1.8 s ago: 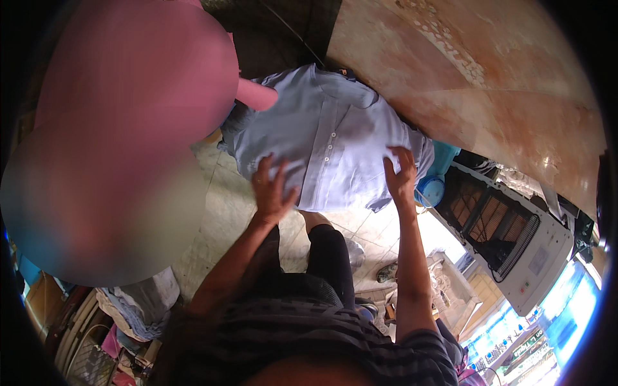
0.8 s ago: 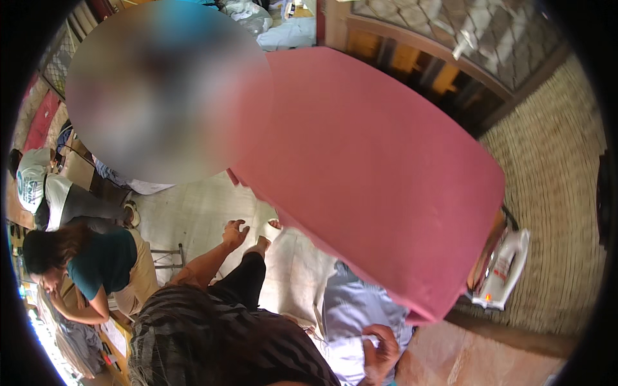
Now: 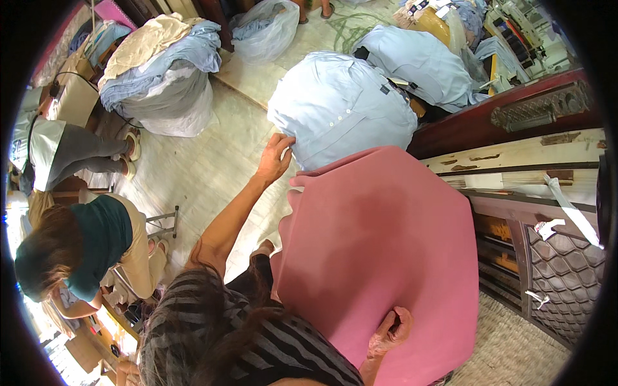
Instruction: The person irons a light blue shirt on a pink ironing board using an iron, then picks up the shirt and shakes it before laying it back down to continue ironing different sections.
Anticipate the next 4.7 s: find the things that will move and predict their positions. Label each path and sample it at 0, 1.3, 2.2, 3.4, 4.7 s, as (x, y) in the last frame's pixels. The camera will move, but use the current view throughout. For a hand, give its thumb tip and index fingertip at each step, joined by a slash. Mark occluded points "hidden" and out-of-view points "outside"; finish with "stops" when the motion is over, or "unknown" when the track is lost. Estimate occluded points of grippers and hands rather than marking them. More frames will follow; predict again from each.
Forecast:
light blue button shirt: (340, 111) outside (378, 316) (391, 337) (447, 304)
right hand: (394, 313)/(397, 309) (537, 362)/(562, 340) (422, 352)/(428, 349) (438, 367)/(444, 366) unknown

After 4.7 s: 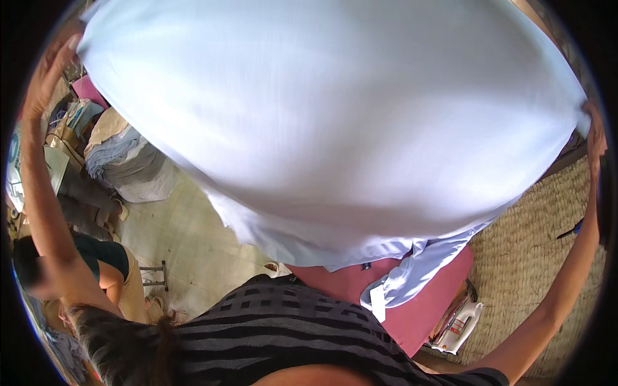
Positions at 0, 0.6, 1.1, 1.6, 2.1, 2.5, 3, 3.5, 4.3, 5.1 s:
light blue button shirt: (328, 130) (338, 168) (349, 212) (365, 225) (372, 242) (361, 234) (361, 224) (359, 222) (369, 233) (372, 242)

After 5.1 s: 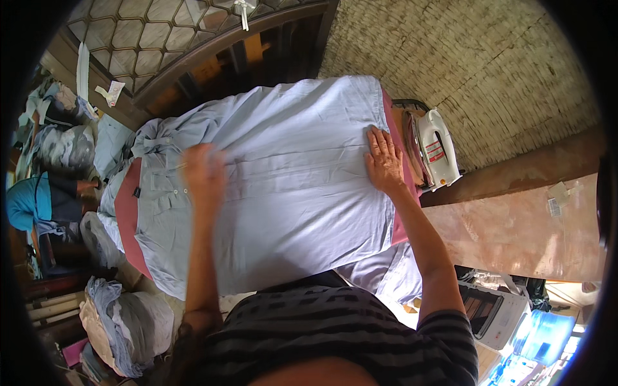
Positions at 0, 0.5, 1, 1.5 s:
left hand: (220, 157)/(210, 148) (310, 165)/(308, 141) (299, 168)/(296, 144) (292, 167)/(289, 145)
right hand: (368, 154)/(372, 131) (365, 155)/(368, 132) (341, 165)/(348, 138) (349, 158)/(350, 131)

